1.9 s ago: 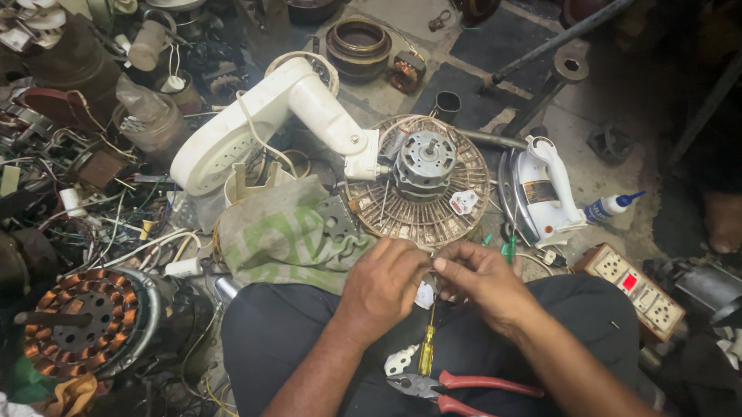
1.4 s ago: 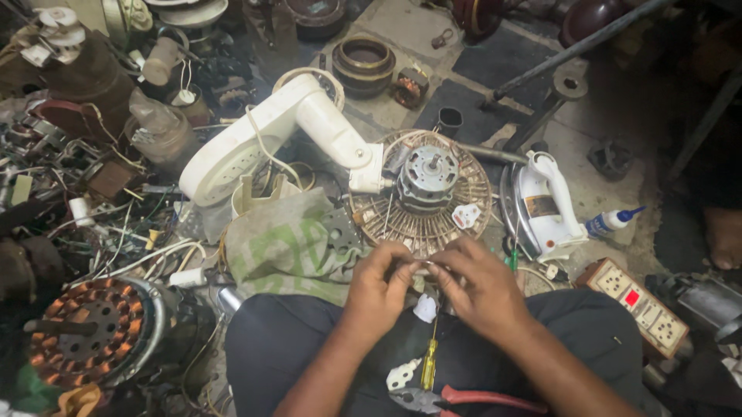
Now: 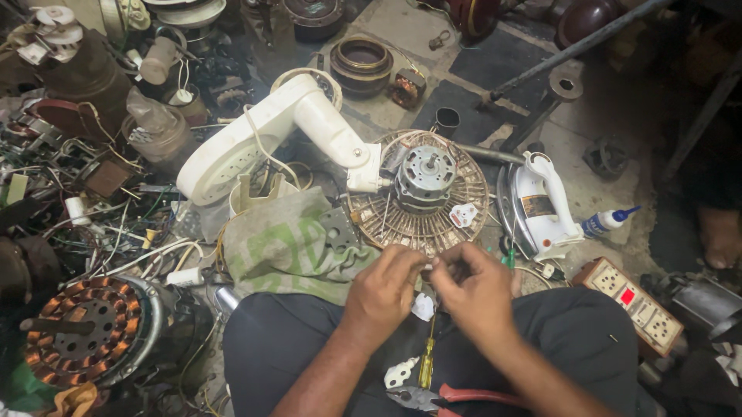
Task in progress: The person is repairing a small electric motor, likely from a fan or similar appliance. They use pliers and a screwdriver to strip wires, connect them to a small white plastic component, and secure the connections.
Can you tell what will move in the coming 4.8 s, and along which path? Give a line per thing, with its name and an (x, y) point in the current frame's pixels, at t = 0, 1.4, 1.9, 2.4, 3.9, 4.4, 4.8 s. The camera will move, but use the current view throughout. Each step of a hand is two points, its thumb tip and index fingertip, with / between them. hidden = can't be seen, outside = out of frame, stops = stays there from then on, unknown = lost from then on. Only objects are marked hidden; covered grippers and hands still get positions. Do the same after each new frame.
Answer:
white plastic plug base: (463, 215) (463, 215) (463, 215) (463, 215) (487, 242) (482, 252) (477, 254)
small metal plug pin: (427, 266) hidden (405, 252) (394, 248) (454, 254) (453, 258) (454, 260)
left hand: (414, 270)/(420, 258) (417, 264)/(427, 249) (408, 257)/(399, 243) (400, 256)/(399, 235) (444, 264)/(452, 246) (445, 269)/(450, 248) (446, 271)/(450, 250)
right hand: (436, 265)/(439, 266) (625, 343)/(639, 333) (616, 341)/(626, 333) (518, 233)/(509, 231) (504, 244)/(506, 237) (499, 255)/(501, 244) (495, 256)/(495, 242)

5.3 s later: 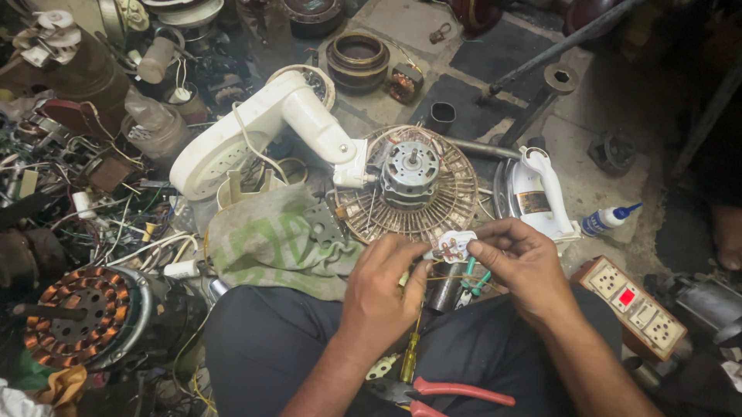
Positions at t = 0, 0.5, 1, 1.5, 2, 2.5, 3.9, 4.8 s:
white plastic plug base: (454, 246) (446, 249) (436, 243) (416, 236) (412, 237) (419, 241) stops
small metal plug pin: (428, 255) hidden hidden hidden hidden (406, 266) stops
left hand: (426, 267)/(425, 245) (435, 263)/(439, 257) (426, 259)/(433, 255) (415, 252)/(421, 251) (416, 254)/(417, 248) (422, 261)/(416, 252) stops
right hand: (474, 247)/(475, 235) (461, 254)/(463, 237) (497, 231)/(487, 233) (466, 266)/(460, 258) (449, 260)/(447, 249) (440, 252)/(445, 254) (438, 256)/(444, 267) (439, 252)/(437, 259)

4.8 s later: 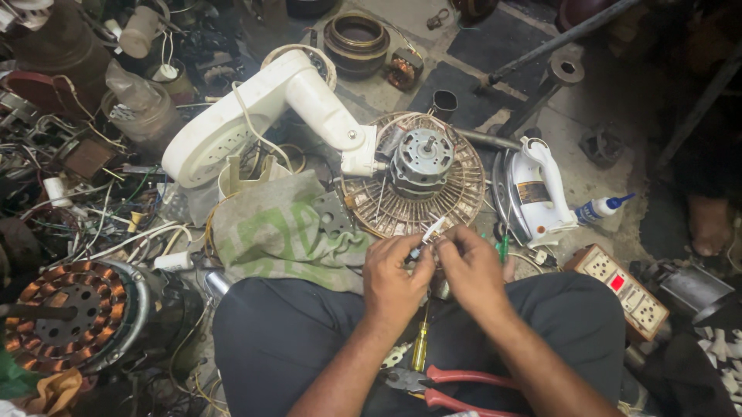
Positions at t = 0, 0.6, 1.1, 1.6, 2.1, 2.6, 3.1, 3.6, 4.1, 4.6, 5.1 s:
white plastic plug base: (435, 229) (433, 237) (431, 244) (435, 241) (439, 244) (445, 247) (438, 249) (438, 252) stops
left hand: (428, 250)/(422, 239) (421, 242)/(422, 248) (424, 243)/(423, 246) (422, 248)/(419, 243) (432, 255)/(432, 249) (434, 255)/(431, 250) (427, 253)/(421, 247) (430, 254)/(422, 250) (433, 255)/(422, 244) (406, 255)/(409, 241) (413, 256)/(416, 243)
right hand: (444, 241)/(439, 248) (465, 225)/(456, 219) (452, 237)/(445, 232) (459, 235)/(453, 231) (445, 251)/(442, 249) (460, 244)/(456, 239) (449, 244)/(445, 249) (449, 248)/(449, 251) (448, 249)/(445, 252) (452, 243)/(449, 247) (447, 247)/(445, 249)

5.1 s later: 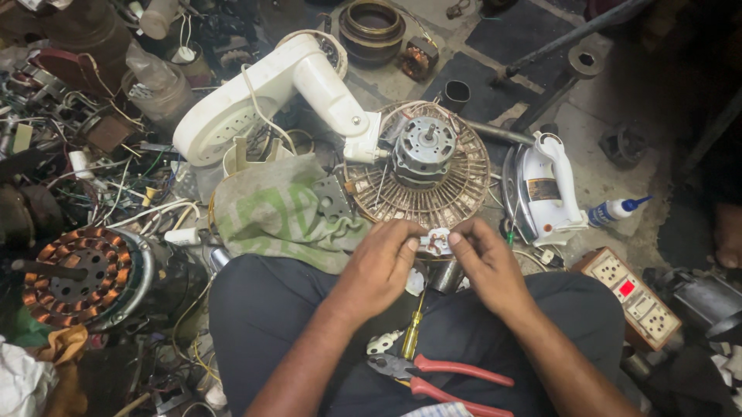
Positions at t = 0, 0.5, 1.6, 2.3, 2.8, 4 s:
white plastic plug base: (437, 242) (434, 236) (394, 207) (394, 209) (405, 220) (418, 225)
yellow-handled screwdriver: (412, 331) (412, 331) (412, 331) (412, 331) (412, 331) (466, 263)
left hand: (415, 243)/(420, 231) (425, 240)/(426, 229) (380, 204)/(388, 199) (381, 205)/(390, 206) (395, 214)/(397, 213) (413, 229)/(408, 218)
right hand: (452, 239)/(451, 242) (446, 238)/(447, 241) (606, 333)/(610, 325) (628, 332)/(621, 317) (461, 336)/(445, 316) (467, 273)/(470, 250)

